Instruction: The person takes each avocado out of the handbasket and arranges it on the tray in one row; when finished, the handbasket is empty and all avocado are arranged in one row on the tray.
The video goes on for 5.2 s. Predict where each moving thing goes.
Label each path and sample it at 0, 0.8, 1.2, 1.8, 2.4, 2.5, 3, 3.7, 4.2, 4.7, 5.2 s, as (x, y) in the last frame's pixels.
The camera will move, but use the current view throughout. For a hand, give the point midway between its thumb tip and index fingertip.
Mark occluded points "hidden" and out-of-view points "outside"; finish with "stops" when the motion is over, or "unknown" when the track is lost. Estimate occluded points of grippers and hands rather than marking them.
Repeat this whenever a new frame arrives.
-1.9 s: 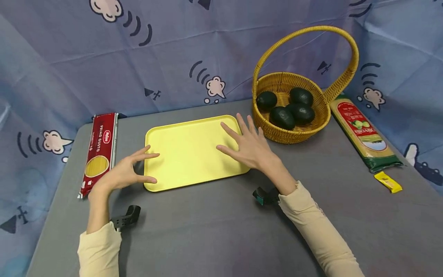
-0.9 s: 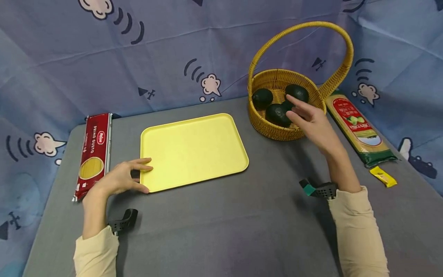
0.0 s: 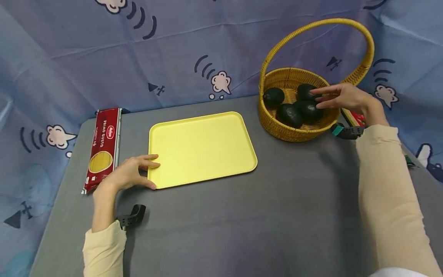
dark green avocado: (309, 111) (307, 110) (309, 110) (309, 112) (304, 113) (304, 113) (307, 109) (305, 104) (296, 102) (267, 109) (232, 119)
right hand: (319, 100) (313, 107) (312, 109) (313, 110) (307, 110) (308, 108) (311, 103) (314, 97) (309, 98) (282, 106) (245, 115)

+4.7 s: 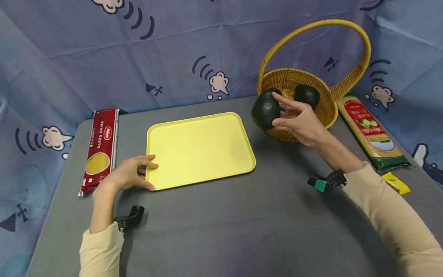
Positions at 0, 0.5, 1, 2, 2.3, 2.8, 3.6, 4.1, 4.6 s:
dark green avocado: (266, 110) (231, 120) (210, 126) (172, 129) (164, 129) (155, 127) stops
right hand: (280, 106) (243, 116) (221, 121) (182, 124) (173, 124) (164, 122) stops

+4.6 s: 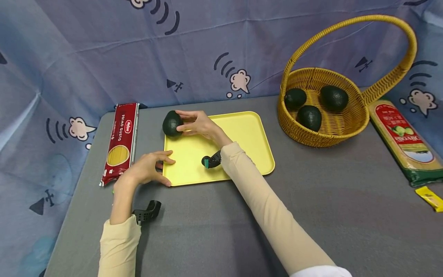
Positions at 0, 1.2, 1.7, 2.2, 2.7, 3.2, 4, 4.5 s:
dark green avocado: (309, 118) (309, 118) (309, 118) (309, 118) (309, 118) (318, 110) stops
right hand: (184, 120) (217, 115) (266, 115) (317, 105) (311, 105) (333, 100) (329, 102) (325, 106)

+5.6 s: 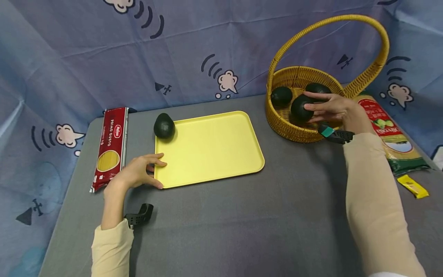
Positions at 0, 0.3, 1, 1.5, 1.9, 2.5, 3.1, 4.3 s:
dark green avocado: (302, 109) (301, 104) (297, 102) (284, 110) (261, 119) (228, 119) (212, 116) (186, 121)
right hand: (311, 99) (310, 95) (309, 95) (295, 104) (272, 115) (239, 115) (221, 111) (193, 117)

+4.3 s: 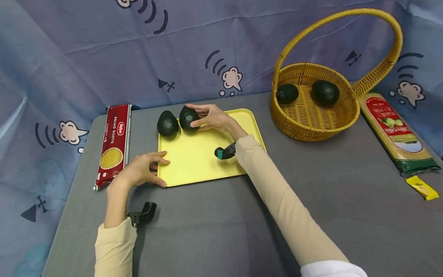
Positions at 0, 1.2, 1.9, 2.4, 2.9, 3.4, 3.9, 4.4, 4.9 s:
dark green avocado: (325, 92) (325, 92) (325, 92) (325, 92) (325, 92) (325, 93) (319, 96) (314, 96) (311, 98)
right hand: (196, 115) (196, 116) (207, 113) (252, 119) (325, 95) (330, 86) (329, 83) (324, 88) (317, 89)

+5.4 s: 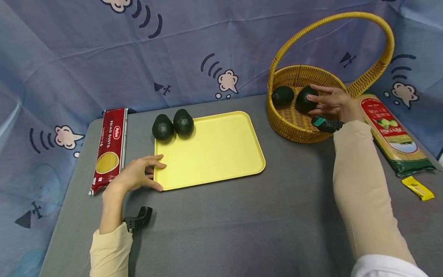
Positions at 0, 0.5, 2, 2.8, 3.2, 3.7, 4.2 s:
dark green avocado: (307, 100) (310, 99) (285, 117) (242, 128) (231, 122) (221, 118) (214, 116)
right hand: (315, 91) (318, 90) (296, 110) (254, 123) (243, 116) (230, 113) (223, 113)

